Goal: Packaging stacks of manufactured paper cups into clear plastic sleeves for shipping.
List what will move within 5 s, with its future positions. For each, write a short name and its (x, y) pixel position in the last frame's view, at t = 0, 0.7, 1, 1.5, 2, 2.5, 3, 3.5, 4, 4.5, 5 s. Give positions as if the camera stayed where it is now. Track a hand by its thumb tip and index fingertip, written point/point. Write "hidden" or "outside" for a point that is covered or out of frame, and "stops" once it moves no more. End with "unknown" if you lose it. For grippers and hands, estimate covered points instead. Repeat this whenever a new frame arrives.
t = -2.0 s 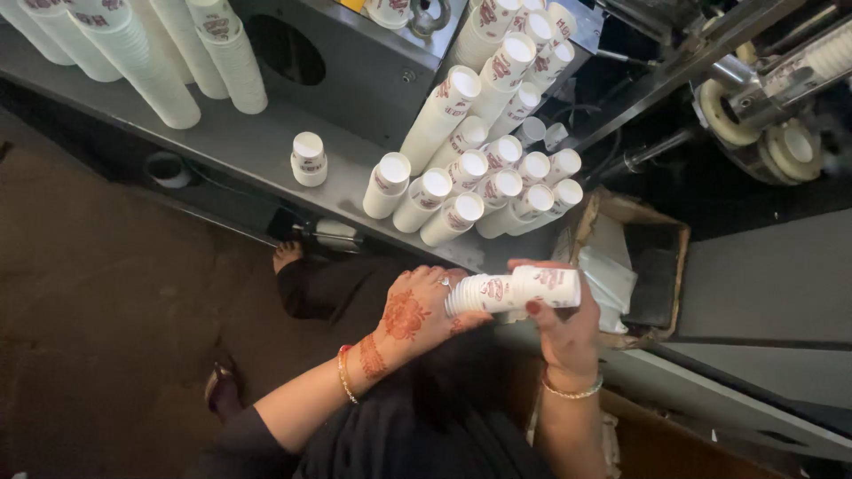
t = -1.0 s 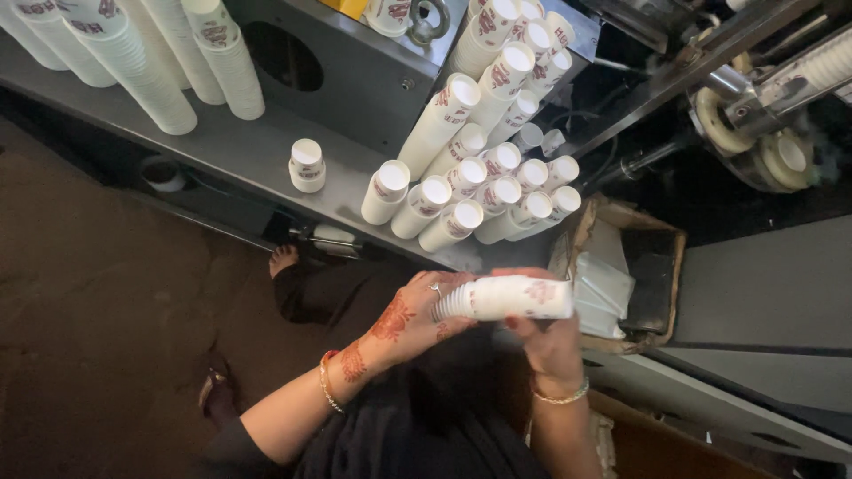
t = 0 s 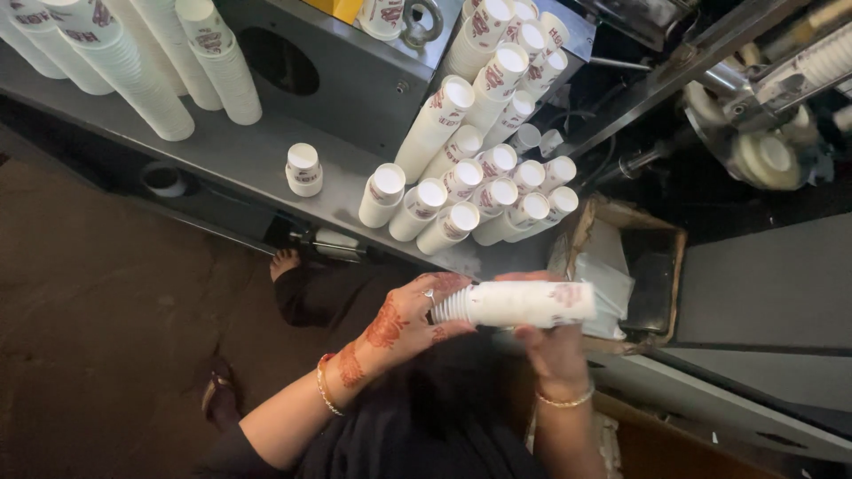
stack of printed paper cups: (516, 303) (531, 308) (537, 309) (487, 268) (496, 260) (448, 238) (436, 230) (434, 232) (445, 226) stops
stack of printed paper cups: (222, 64) (222, 64) (222, 64) (222, 64) (222, 64) (222, 64) (222, 64) (236, 75) (379, 272) (486, 259) (489, 254)
stack of printed paper cups: (447, 229) (447, 229) (447, 229) (447, 229) (482, 220) (483, 199) stops
left hand: (471, 329)/(468, 282) (470, 328)/(468, 284) (476, 334)/(470, 281) (453, 279)/(448, 270) (457, 260)/(461, 257) (393, 261)/(391, 267) (234, 137)/(223, 136) (255, 126)/(221, 111) (382, 297)/(367, 264) (444, 285)/(443, 281) (466, 268)/(457, 283)
right hand: (507, 322)/(523, 281) (511, 327)/(535, 283) (515, 326)/(541, 284) (471, 281)/(492, 250) (480, 278)/(492, 259) (442, 259)/(448, 238) (466, 233)/(474, 213) (446, 232)/(453, 216) (470, 304)/(479, 270) (468, 281)/(477, 263) (493, 277)/(502, 248)

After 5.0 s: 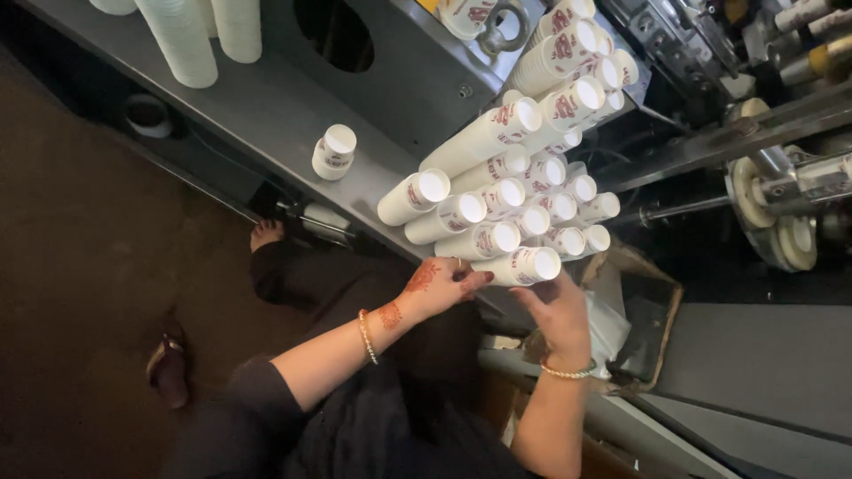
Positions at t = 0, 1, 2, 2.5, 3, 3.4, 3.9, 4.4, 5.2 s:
stack of printed paper cups: (514, 267) (508, 250) (508, 250) (508, 250) (509, 245) (561, 249) stops
stack of printed paper cups: hidden hidden hidden hidden hidden (687, 364) (577, 304) (561, 292) (564, 277)
left hand: (489, 277)/(473, 288) (465, 334)/(460, 297) (330, 176)/(320, 156) (354, 230)/(360, 216) (477, 268)/(479, 267) (514, 260)/(519, 257) (467, 295)/(458, 264) (481, 294)/(474, 271) (501, 282)/(486, 293)
right hand: (512, 292)/(526, 264) (451, 329)/(464, 289) outside outside unknown

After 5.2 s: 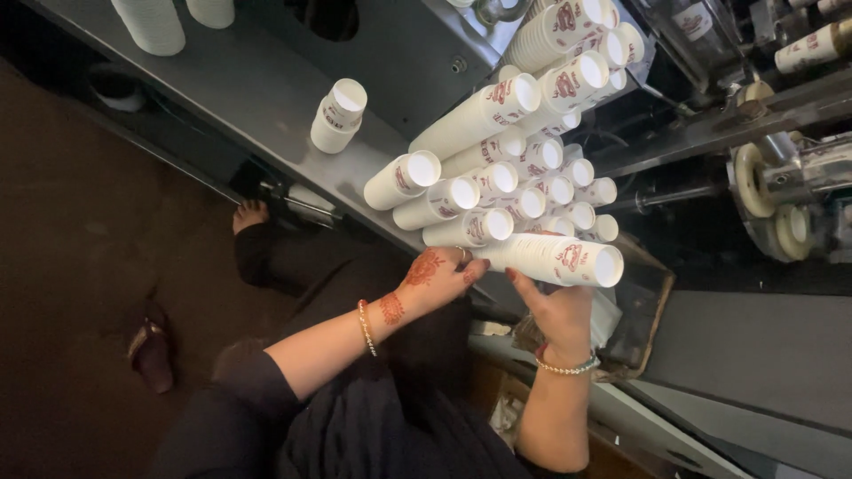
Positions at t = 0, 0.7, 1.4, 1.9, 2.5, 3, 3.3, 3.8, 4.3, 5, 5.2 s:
short stack of paper cups: (338, 117) (338, 117) (371, 191) (607, 330) (568, 281) (570, 279) (637, 341) (433, 270) (345, 113) (354, 118) (354, 118)
stack of printed paper cups: (549, 259) (516, 278) (518, 272) (518, 272) (501, 278) (502, 273) (516, 264) stops
clear plastic sleeve: hidden hidden hidden hidden hidden hidden hidden (588, 306) (604, 284) (486, 323) (475, 326)
left hand: (485, 263)/(469, 275) (331, 156)/(322, 158) (357, 228)/(356, 194) (483, 310)/(491, 288) (473, 300)/(504, 281) (477, 294)/(511, 280) (483, 305)/(513, 286) (409, 294)/(412, 250) (330, 147)/(299, 128) (474, 280)/(482, 280) (448, 252)/(452, 265)
right hand: (510, 273)/(538, 240) (478, 286)/(500, 278) (483, 333)/(493, 309) (536, 325)/(561, 288) (524, 294)/(551, 260) (528, 287)/(550, 259) (563, 326)/(598, 297) (595, 292)/(590, 279) (634, 282)/(636, 278) (538, 347)/(537, 340) (536, 350)/(531, 344)

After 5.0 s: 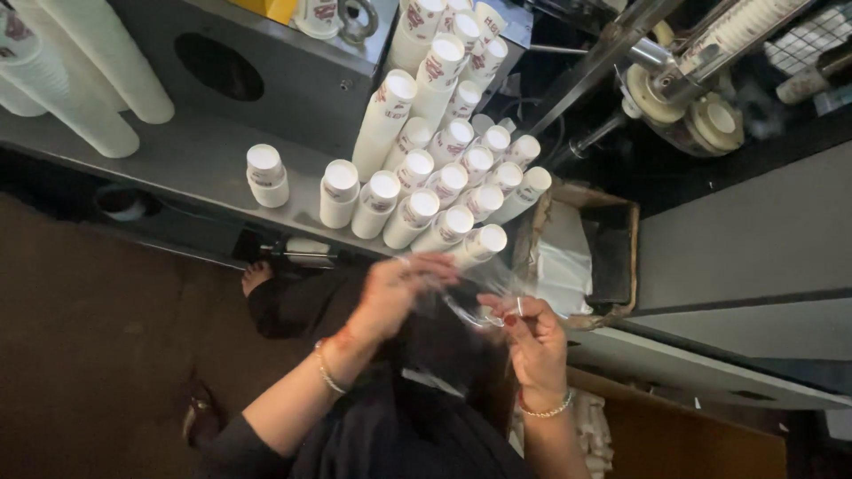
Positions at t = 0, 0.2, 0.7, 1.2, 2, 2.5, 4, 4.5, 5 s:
stack of printed paper cups: (479, 204) (479, 204) (479, 204) (479, 204) (479, 204) (479, 204) (479, 204) (477, 202) (471, 247)
stack of printed paper cups: (477, 247) (477, 247) (477, 247) (477, 247) (453, 319) (452, 362) hidden hidden hidden
clear plastic sleeve: (459, 313) (449, 319) (466, 337) (473, 350) (450, 324) (452, 358) hidden hidden hidden
clear plastic sleeve: hidden hidden hidden hidden hidden hidden (434, 310) (447, 346) (444, 353)
left hand: (436, 278)/(444, 275) (405, 262)/(414, 272) (460, 314)/(465, 302) (467, 340)/(450, 338) (429, 289)/(427, 288) (466, 317)/(473, 305) (430, 272)/(433, 277) (449, 312)/(436, 314) (447, 320)/(438, 325)
right hand: (513, 318)/(510, 311) (506, 320)/(502, 317) (467, 315)/(461, 301) (468, 317)/(473, 318) (470, 274)/(471, 266) (487, 307)/(485, 301) (470, 332)/(465, 336) (483, 218)/(493, 207) (489, 256)/(499, 247)

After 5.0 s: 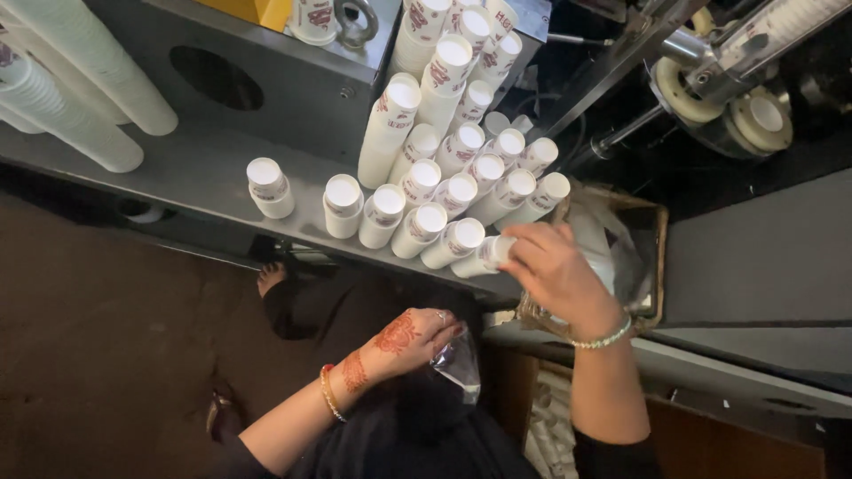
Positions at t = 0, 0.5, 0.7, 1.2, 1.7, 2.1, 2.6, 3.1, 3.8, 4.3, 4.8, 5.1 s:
stack of printed paper cups: (483, 258) (481, 264) (481, 264) (481, 264) (476, 296) (472, 377) (482, 389) hidden hidden hidden hidden hidden
clear plastic sleeve: (457, 365) (471, 366) (474, 363) (496, 343) (471, 298) (468, 369) (482, 380) hidden hidden hidden hidden hidden
left hand: (460, 331)/(450, 336) (457, 334)/(479, 310) (460, 330)/(460, 330) (481, 344)/(479, 340) (443, 289)/(445, 287) (472, 284)/(476, 278) (498, 371)/(499, 348) (498, 366)/(504, 360) (501, 398)/(503, 392) (503, 396)/(504, 390) stops
right hand: (502, 267)/(514, 258) (475, 347)/(474, 333) (497, 338)/(488, 351) (489, 302)/(492, 304) (481, 282)/(483, 276) (484, 314)/(481, 311) (510, 390)/(520, 375) (536, 408)/(484, 415) (475, 395)/(492, 404) (488, 392)/(486, 406) (468, 382)/(471, 391) (470, 367)/(471, 382)

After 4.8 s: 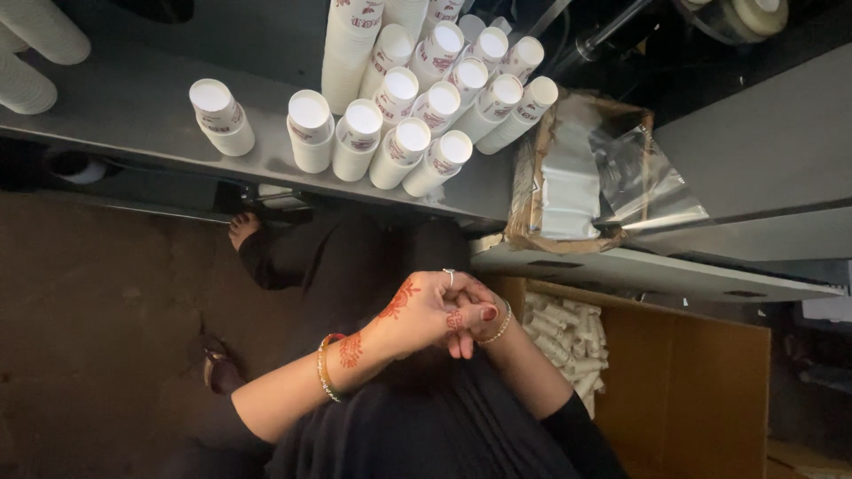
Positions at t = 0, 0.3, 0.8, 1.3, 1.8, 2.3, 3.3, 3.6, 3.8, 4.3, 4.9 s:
right hand: (449, 311)/(453, 319) (451, 295)/(452, 310) (455, 294)/(462, 314) (492, 281)/(477, 284) (512, 303)/(497, 295) (475, 282)/(467, 289) (494, 324)/(499, 310) (494, 328)/(499, 310) (493, 330)/(498, 310) (493, 328)/(498, 310) (485, 327)/(496, 314)

